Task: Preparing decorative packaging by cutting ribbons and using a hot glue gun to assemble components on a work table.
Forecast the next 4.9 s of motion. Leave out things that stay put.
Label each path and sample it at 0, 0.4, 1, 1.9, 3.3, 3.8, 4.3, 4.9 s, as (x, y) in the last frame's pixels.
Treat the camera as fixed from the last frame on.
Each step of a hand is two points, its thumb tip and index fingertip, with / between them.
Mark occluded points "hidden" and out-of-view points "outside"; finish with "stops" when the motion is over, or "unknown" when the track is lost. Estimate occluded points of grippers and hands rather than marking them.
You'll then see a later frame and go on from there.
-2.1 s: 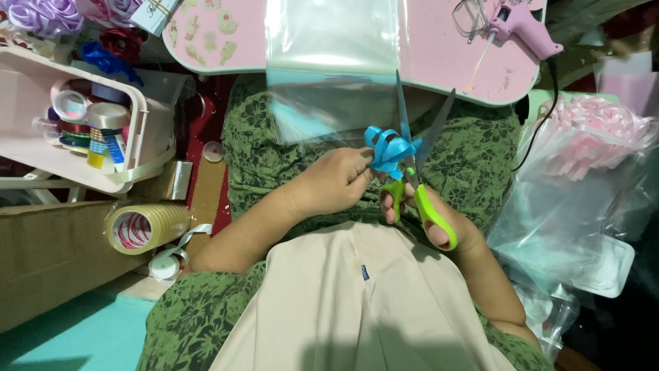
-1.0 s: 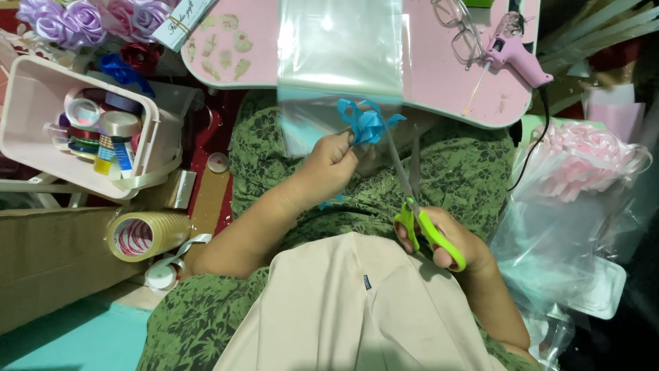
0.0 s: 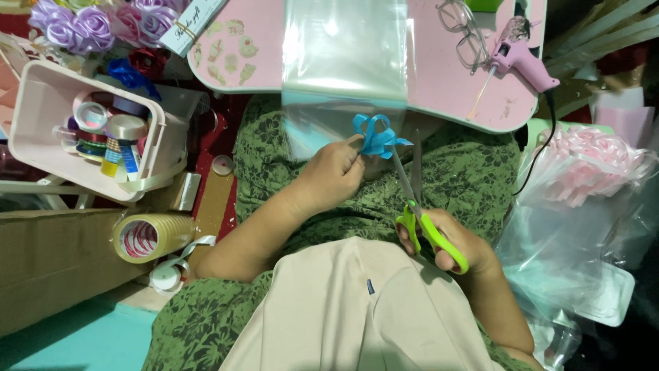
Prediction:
green-handled scissors: (414, 206) (421, 190) (417, 189) (447, 181) (418, 190) (412, 186) (417, 180) (410, 205)
bundle of blue ribbon strips: (375, 141) (393, 161) (390, 168) (394, 171) (391, 171) (389, 170) (397, 174) (362, 131)
left hand: (363, 149)/(362, 172) (372, 171)/(388, 150) (369, 168)/(374, 177) (367, 178)/(388, 160) (365, 174)/(377, 158) (364, 174)/(376, 154) (370, 183)/(385, 162) (338, 148)/(345, 144)
right hand: (451, 269)/(403, 239) (450, 255)/(397, 224) (452, 260)/(400, 225) (466, 256)/(420, 221) (456, 255)/(402, 231) (438, 250)/(403, 231) (441, 243)/(397, 216) (448, 263)/(407, 243)

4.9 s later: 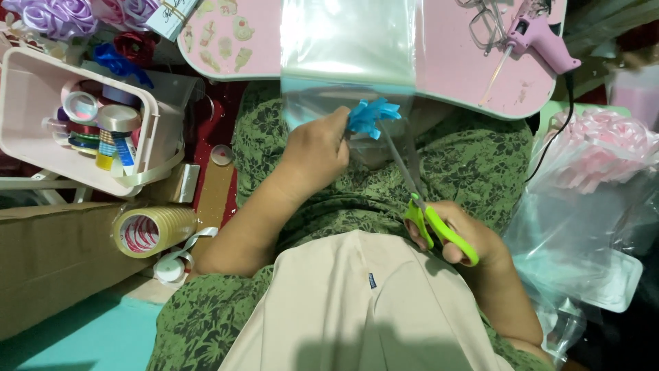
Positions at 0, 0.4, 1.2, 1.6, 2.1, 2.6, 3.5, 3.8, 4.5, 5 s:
green-handled scissors: (417, 199) (411, 185) (416, 173) (418, 166) (454, 176) (406, 197) (405, 169) (404, 165) (405, 159) (461, 140)
bundle of blue ribbon strips: (366, 120) (387, 148) (398, 157) (407, 162) (366, 118) (355, 105) (391, 130) (392, 134) (400, 152) (387, 137)
left hand: (340, 138)/(347, 134) (364, 157)/(371, 147) (375, 161)/(385, 146) (380, 168)/(385, 172) (353, 139)/(351, 158) (341, 122)/(346, 145) (371, 151)/(377, 137) (375, 152)/(381, 145) (381, 165)/(382, 170) (377, 157)/(375, 169)
right hand: (458, 261)/(414, 237) (448, 246)/(407, 228) (441, 235)/(409, 217) (448, 235)/(392, 210) (480, 254)/(433, 200) (444, 256)/(405, 235) (435, 236)/(387, 213) (433, 234)/(386, 209) (437, 230)/(382, 206) (453, 215)/(423, 177)

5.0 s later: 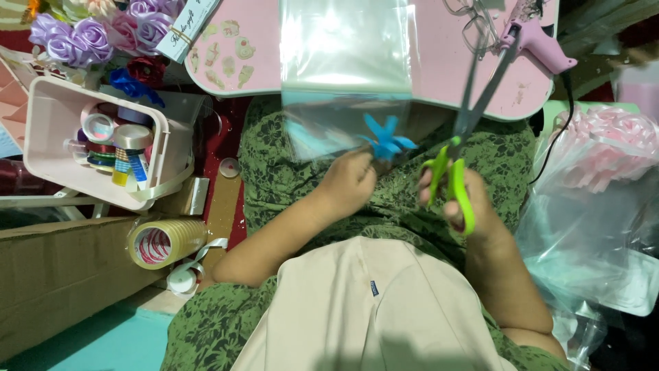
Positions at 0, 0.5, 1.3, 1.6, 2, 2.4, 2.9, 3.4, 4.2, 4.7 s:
green-handled scissors: (455, 144) (451, 138) (469, 61) (473, 53) (473, 46) stops
bundle of blue ribbon strips: (383, 144) (347, 130) (338, 135) (336, 138) (340, 135) (357, 135) (364, 147) (379, 153) (380, 148) (377, 140)
left hand: (374, 164)/(373, 176) (355, 140)/(367, 154) (344, 140)/(355, 154) (345, 141)/(356, 154) (349, 144)/(359, 158) (363, 138)/(374, 154) (376, 138)/(385, 151) (395, 149)/(396, 164) (384, 151)/(395, 165) (388, 143)/(391, 172)
right hand: (450, 218)/(422, 182) (438, 181)/(444, 169) (466, 96)/(485, 96) (472, 92)/(489, 90) (522, 194)/(482, 101) (492, 217)/(463, 171) (407, 163)/(413, 141) (391, 138)/(391, 138) (399, 131)/(401, 120) (412, 118)/(418, 110)

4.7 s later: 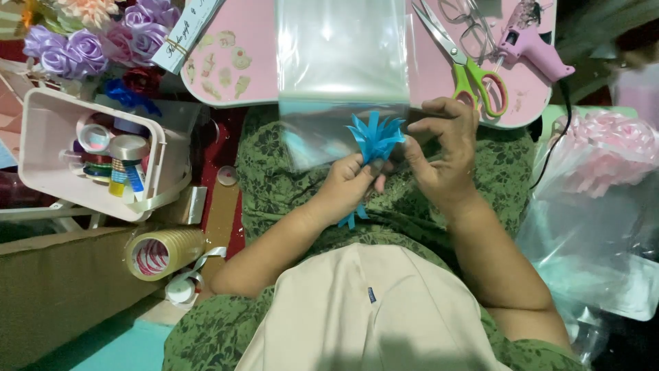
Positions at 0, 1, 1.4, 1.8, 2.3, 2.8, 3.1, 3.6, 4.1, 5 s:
green-handled scissors: (464, 62) (481, 83) (409, 200) (407, 188) (406, 178) (401, 167) (404, 164) (409, 168) (441, 155) (481, 81)
bundle of blue ribbon strips: (372, 155) (345, 143) (347, 134) (349, 133) (363, 145) (362, 145) (367, 145) (374, 149) (367, 148) (326, 149)
left hand: (383, 158)/(386, 187) (356, 148)/(367, 154) (358, 138)/(367, 148) (360, 138)/(369, 156) (371, 148)/(375, 171) (362, 163)/(377, 159) (372, 162)/(381, 164) (378, 166)/(377, 175) (367, 165)/(372, 173) (339, 139)/(348, 142)
right hand: (406, 135)/(412, 127) (480, 130)/(479, 121) (445, 260)/(409, 216) (450, 240)/(397, 216) (454, 237)/(390, 208) (445, 227)/(397, 200) (442, 222)/(398, 204) (444, 223)/(405, 208) (472, 220)/(423, 198) (485, 130)/(508, 107)

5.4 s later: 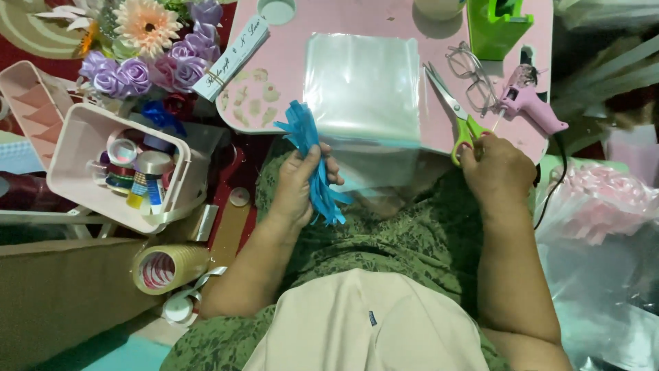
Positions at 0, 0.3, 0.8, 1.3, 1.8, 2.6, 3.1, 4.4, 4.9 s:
green-handled scissors: (462, 116) (457, 109) (447, 113) stops
bundle of blue ribbon strips: (313, 163) (337, 165) (393, 150) (370, 140) (281, 92) (259, 69) stops
single blue ribbon strip: hidden hidden hidden hidden hidden hidden hidden (392, 23) (382, 43)
left hand: (317, 146)/(328, 150) (344, 149)/(352, 151) (402, 142)/(413, 140) (363, 118)/(374, 118) (264, 69)/(276, 59) (239, 48)/(242, 46) (238, 50)/(241, 54) (341, 46)/(358, 40) (358, 46)/(387, 49)
right hand: (462, 150)/(477, 150) (454, 143)/(461, 137) (395, 184)/(395, 157) (421, 188)/(411, 164) (429, 203)/(422, 181) (431, 207)/(420, 195) (428, 208)/(418, 196) (392, 34)/(386, 31) (397, 55)/(401, 56)

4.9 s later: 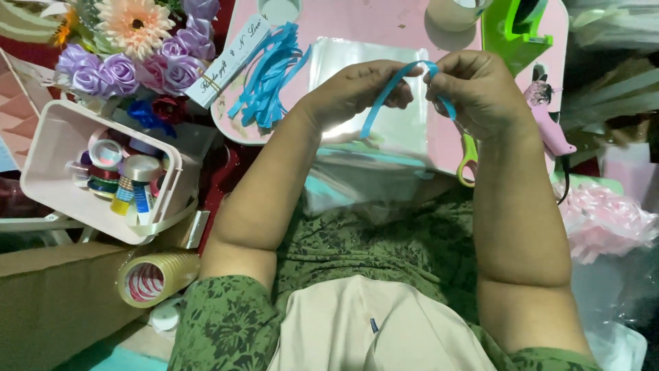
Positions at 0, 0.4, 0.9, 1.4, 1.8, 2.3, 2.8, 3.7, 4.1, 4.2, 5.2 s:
single blue ribbon strip: (415, 65) (411, 62) (385, 43) (374, 46) (378, 42) (389, 50) (527, 105) (565, 239) (546, 236) (529, 235) (485, 226)
left hand: (392, 70)/(420, 71) (379, 96)/(381, 94) (369, 57)/(365, 53) (359, 69)/(361, 52) (375, 64)/(370, 43) (370, 84)/(359, 46) (363, 143)/(359, 131) (364, 147)/(370, 135) (369, 148)/(378, 135) (370, 150)/(382, 133) (352, 155)/(400, 149)
right hand: (431, 79)/(433, 79) (422, 71)/(423, 71) (388, 77)/(396, 51) (385, 76)/(388, 58) (385, 76)/(389, 57) (391, 74)/(398, 48) (521, 123)/(550, 113) (556, 258)/(578, 240) (536, 261)/(548, 256) (522, 258)/(530, 251) (495, 253)/(489, 241)

